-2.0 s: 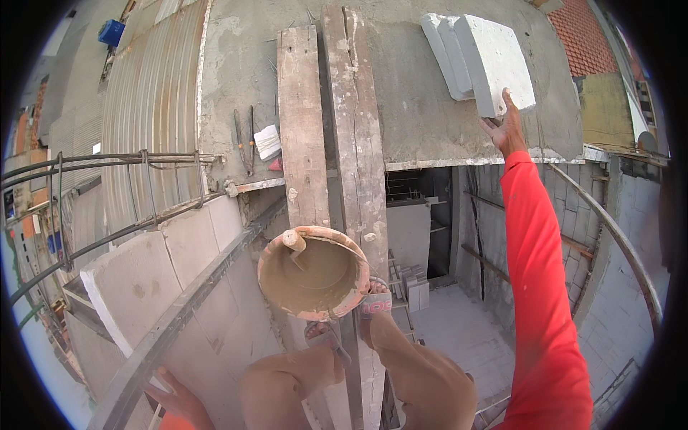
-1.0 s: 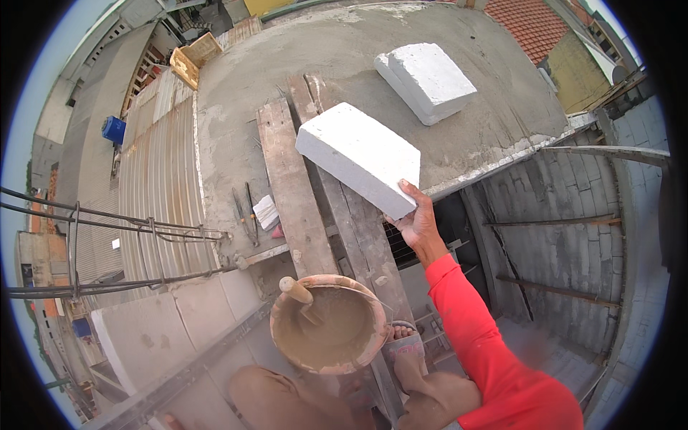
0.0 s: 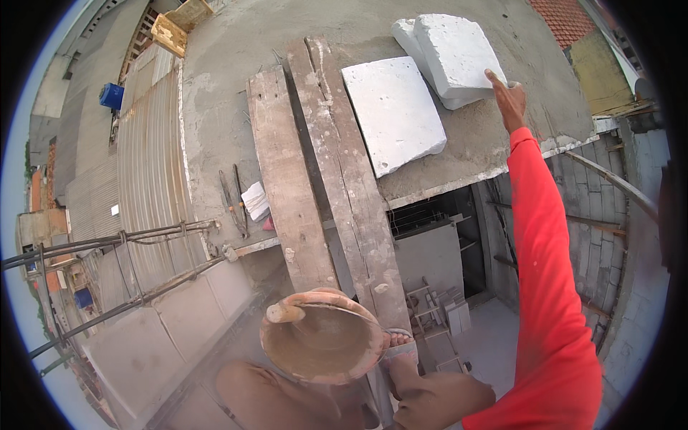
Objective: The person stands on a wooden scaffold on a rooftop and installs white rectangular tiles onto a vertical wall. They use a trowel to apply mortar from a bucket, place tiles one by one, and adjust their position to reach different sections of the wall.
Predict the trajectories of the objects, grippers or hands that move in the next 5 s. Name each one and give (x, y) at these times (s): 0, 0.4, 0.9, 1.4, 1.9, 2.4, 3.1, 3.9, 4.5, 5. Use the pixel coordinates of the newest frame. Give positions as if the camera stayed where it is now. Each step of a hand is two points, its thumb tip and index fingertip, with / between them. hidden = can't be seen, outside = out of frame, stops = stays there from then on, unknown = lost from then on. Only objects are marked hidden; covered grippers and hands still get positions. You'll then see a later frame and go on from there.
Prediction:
white block with chipped edge: (459, 58) (457, 66) (430, 123) (427, 251) outside outside outside outside outside outside
wooden-handled trowel: (292, 318) (292, 318) (292, 318) (292, 318) (292, 318) (292, 318) (292, 318) (341, 330) (321, 332) (348, 363)
left hand: outside/(159, 429) outside/(153, 425) (172, 426)/outside (174, 421)/outside (177, 414)/(158, 424) (176, 418)/(155, 425) outside outside outside outside
right hand: (484, 77)/(504, 89) (473, 86)/(469, 93) (467, 163)/(487, 141) (473, 263)/(484, 209) outside unknown

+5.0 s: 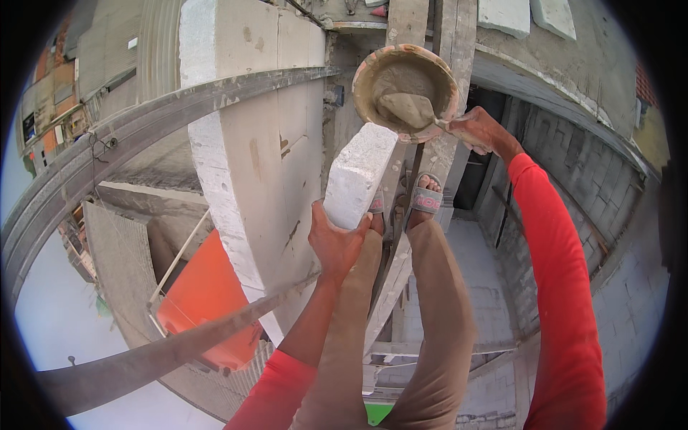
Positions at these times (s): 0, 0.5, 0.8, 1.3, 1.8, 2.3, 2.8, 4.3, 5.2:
white block with chipped edge: (359, 175) (381, 155) (376, 150) (351, 147) (360, 158) (370, 161) (363, 188) (387, 176) (374, 347)
wooden-handled trowel: (428, 118) (426, 167) (444, 124) (425, 95) (429, 136) (438, 157) (407, 102) (477, 136) (428, 118)
left hand: (369, 217)/(334, 206) (390, 189)/(354, 175) (389, 189)/(349, 177) (371, 186)/(332, 181) (370, 193)/(333, 180) (387, 178)/(335, 171) (357, 201)/(342, 193) (344, 193)/(368, 173) outside/(305, 387)
right hand: (450, 126)/(458, 139) (443, 230)/(454, 196) (454, 183)/(460, 154) (427, 117)/(436, 115) (449, 162)/(454, 147) (449, 198)/(455, 175) (417, 113)/(424, 123) (490, 182)/(497, 159) (556, 237)/(558, 217)

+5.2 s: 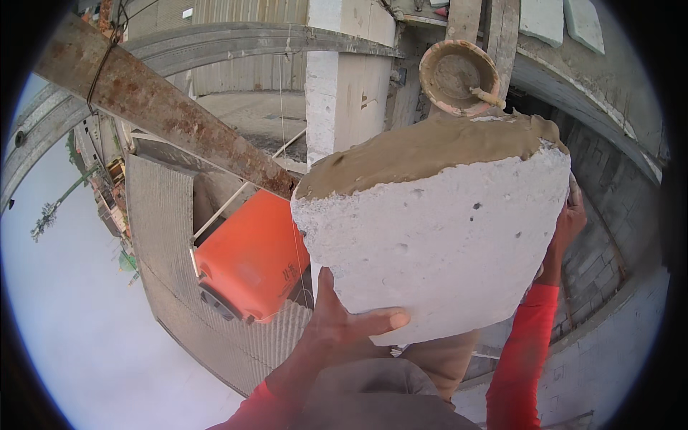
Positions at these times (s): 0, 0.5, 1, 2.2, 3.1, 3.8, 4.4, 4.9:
white block with chipped edge: (430, 231) (291, 304) (147, 293) (291, 66) (300, 68) (291, 66) (279, 71) (281, 58)
left hand: (401, 316)/(374, 254) (249, 382)/(250, 338) (124, 343)/(136, 310) (285, 31)/(267, 16) (271, 57)/(278, 45) (272, 59)/(268, 55) (273, 112)/(275, 117) (278, 77)/(278, 80)

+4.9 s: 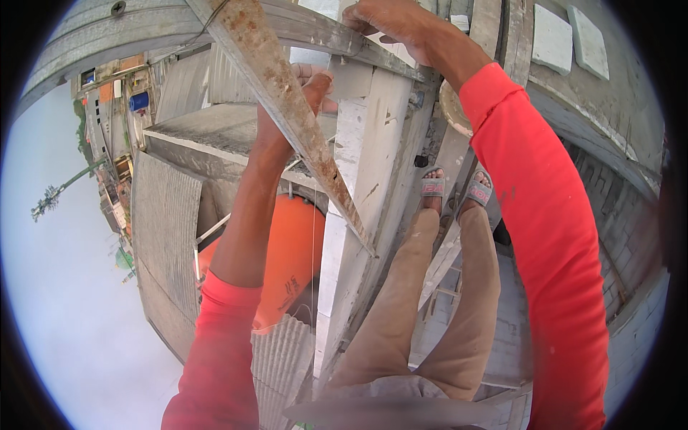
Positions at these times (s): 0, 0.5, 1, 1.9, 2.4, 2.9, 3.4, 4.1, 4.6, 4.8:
white block with chipped edge: (328, 62) (332, 62) (331, 62) (332, 71) (333, 71) (328, 67) (328, 69) (329, 72) stops
left hand: (326, 78)/(323, 82) (327, 67)/(325, 71) (329, 66)/(328, 70) (317, 50)/(317, 46) (317, 54)/(310, 43) (317, 102)/(323, 98) (328, 92)/(330, 89) (296, 89)/(283, 77) (308, 81)/(297, 67) (309, 82)/(298, 70)
right hand: (346, 22)/(352, 28) (343, 16)/(357, 24) (335, 13)/(340, 23) (336, 11)/(347, 18) (331, 12)/(338, 21) (335, 12)/(343, 21) (330, 12)/(338, 21) (491, 219)/(488, 222) (482, 259)/(480, 263) (468, 217)/(463, 222)

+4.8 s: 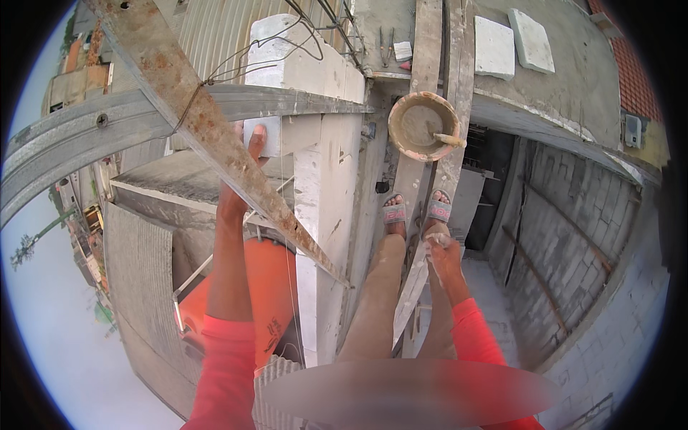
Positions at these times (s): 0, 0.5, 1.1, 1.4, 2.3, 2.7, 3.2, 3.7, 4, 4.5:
white block with chipped edge: (279, 129) (279, 134) (281, 135) (281, 135) (288, 130) (257, 116) (270, 106) (264, 122) (278, 124) (278, 124)
left hand: (264, 137)/(253, 124) (259, 123)/(255, 121) (257, 129)/(259, 123) (265, 132)/(259, 122) (268, 128)/(270, 118) (272, 119)/(272, 109) (278, 112)/(269, 110) (252, 102)/(244, 100) (149, 2)/outside outside
right hand: (429, 238)/(425, 243) (321, 79)/(325, 74) (336, 72)/(332, 85) (337, 64)/(334, 78) (380, 162)/(382, 168) (431, 260)/(433, 258) (510, 248)/(516, 235) (490, 299)/(497, 284) (498, 321)/(498, 313) (470, 325)/(469, 319)

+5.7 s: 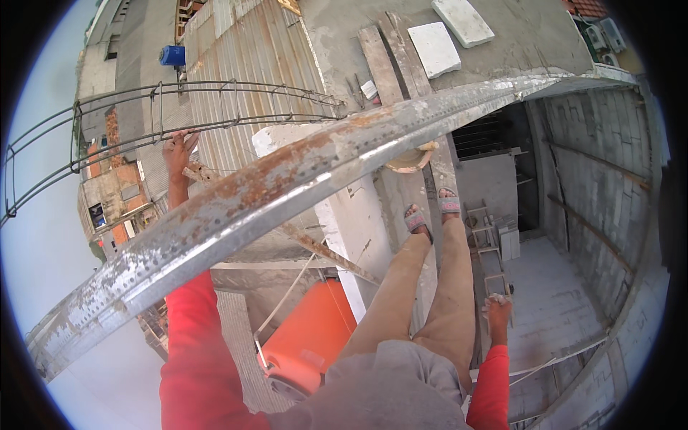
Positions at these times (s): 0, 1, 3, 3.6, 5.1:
left hand: (175, 129)/(188, 130) (176, 105)/(186, 110) (222, 174)/(223, 169) (333, 305)/(330, 302) (365, 293)/(371, 293)
right hand: (491, 297)/(489, 295) (484, 256)/(484, 254) (490, 282)/(487, 257) unknown

